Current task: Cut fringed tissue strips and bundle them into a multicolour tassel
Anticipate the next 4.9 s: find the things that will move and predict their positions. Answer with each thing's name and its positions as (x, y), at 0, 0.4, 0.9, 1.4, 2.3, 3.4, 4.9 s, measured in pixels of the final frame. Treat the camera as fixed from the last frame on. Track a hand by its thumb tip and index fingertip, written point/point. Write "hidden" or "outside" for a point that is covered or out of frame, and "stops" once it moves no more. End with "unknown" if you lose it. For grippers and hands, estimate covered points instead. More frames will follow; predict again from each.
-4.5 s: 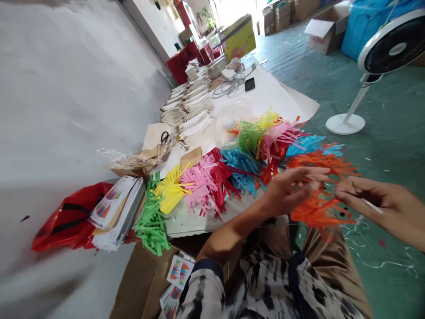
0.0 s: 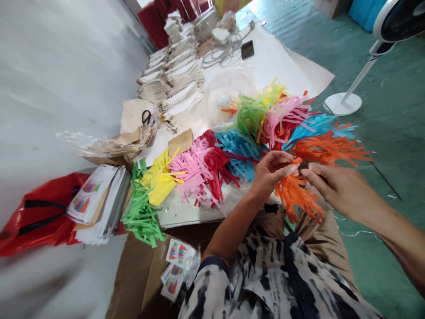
orange fringed tissue bundle: (300, 182) (299, 185) (298, 191) (303, 190) (314, 187) (294, 184) (305, 206)
blue fringed tissue bundle: (313, 127) (313, 127) (313, 127) (313, 127) (313, 127) (313, 127) (321, 162)
left hand: (300, 167)/(289, 160) (297, 163)/(293, 163) (300, 173)/(301, 167) (312, 192)/(308, 174) (317, 186)/(310, 185) (286, 147)/(284, 147) (325, 157)/(309, 149)
right hand: (300, 176)/(307, 186) (300, 182)/(310, 198) (300, 183)/(310, 193) (306, 196)/(312, 203) unknown

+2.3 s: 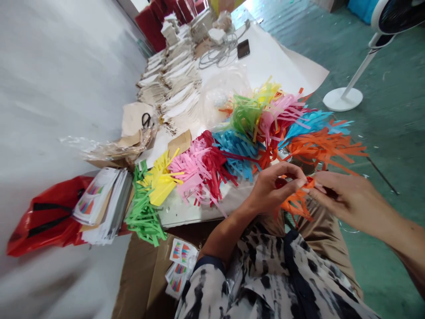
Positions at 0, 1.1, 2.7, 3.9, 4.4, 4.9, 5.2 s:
orange fringed tissue bundle: (307, 184) (290, 181) (299, 203) (303, 199) (307, 202) (313, 202) (311, 201)
blue fringed tissue bundle: (309, 125) (309, 125) (315, 159) (305, 162) (307, 169) (314, 169) (311, 166)
thin white stick: hidden hidden (323, 178) (322, 177) (327, 181) (334, 186) (334, 180)
left hand: (309, 182)/(303, 182) (282, 145)/(280, 146) (315, 154)/(302, 146) (310, 163)/(304, 156) (314, 166)/(307, 163) (315, 160)/(312, 156) (320, 180)/(312, 157)

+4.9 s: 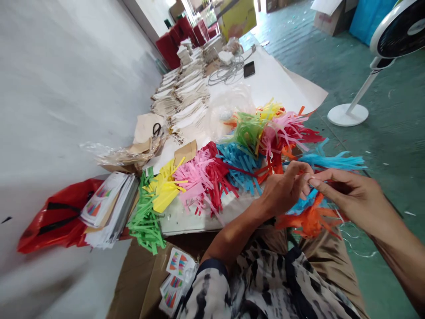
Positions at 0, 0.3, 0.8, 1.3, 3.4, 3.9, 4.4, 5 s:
orange fringed tissue bundle: (311, 219) (309, 218) (301, 212) (299, 214) (306, 218) (309, 219) (307, 215) (304, 211)
blue fringed tissue bundle: (312, 186) (310, 182) (302, 179) (300, 181) (318, 177) (319, 178) (317, 174) (314, 170)
red fringed tissue bundle: (289, 146) (289, 146) (283, 150) (274, 154) (295, 181) (298, 186) (297, 173) (284, 176)
pink fringed tissue bundle: (284, 129) (284, 129) (284, 129) (284, 129) (284, 129) (284, 129) (284, 129) (277, 140)
thin white stick: (331, 204) (331, 198) (326, 195) (323, 194) (325, 199) hidden hidden (331, 193)
left hand: (312, 178)/(310, 173) (319, 197)/(311, 174) (278, 158)/(273, 162) (265, 143)/(259, 154) (300, 161)/(295, 172) (314, 181)/(304, 172) (319, 175)/(319, 172) (263, 160)/(273, 157)
right hand: (310, 183)/(308, 184) (318, 178)/(318, 176) (309, 168)/(310, 172) (303, 168)/(303, 169) (309, 180)/(308, 183) (312, 183)/(318, 192) unknown

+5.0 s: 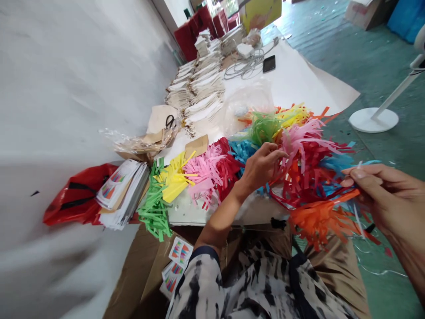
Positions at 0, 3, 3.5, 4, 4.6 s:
orange fringed tissue bundle: (323, 220) hidden hidden hidden (304, 219)
pink fringed tissue bundle: (301, 141) hidden hidden (282, 169) (293, 177)
thin white stick: (357, 204) hidden hidden hidden (331, 208)

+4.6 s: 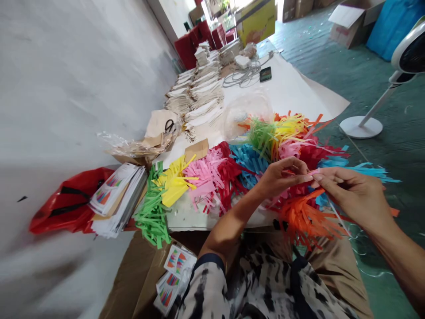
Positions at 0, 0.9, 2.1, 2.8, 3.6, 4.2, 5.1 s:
orange fringed tissue bundle: (307, 218) (309, 217) (311, 222) (310, 215) (298, 212) (308, 219) (320, 222)
blue fringed tissue bundle: (332, 177) (336, 179) (337, 183) (335, 190) (334, 200) (336, 205) (334, 193)
red fringed tissue bundle: (307, 183) (307, 179) (309, 185) (313, 168) (316, 162) (319, 164) (318, 165)
thin white stick: (333, 206) (335, 203) (339, 207) (342, 205) (352, 206) (356, 210) (354, 207)
left hand: (315, 182)/(304, 175) (306, 167)/(300, 168) (316, 172)/(312, 172) (330, 193)/(323, 171) (340, 196)/(325, 181) (343, 199)/(327, 186) (334, 211)/(322, 199)
right hand: (313, 177)/(310, 174) (313, 173)/(311, 174) (312, 182)/(313, 179) (323, 173)/(321, 173) (329, 175)/(324, 174) (331, 176)/(325, 177) (329, 171)/(324, 172)

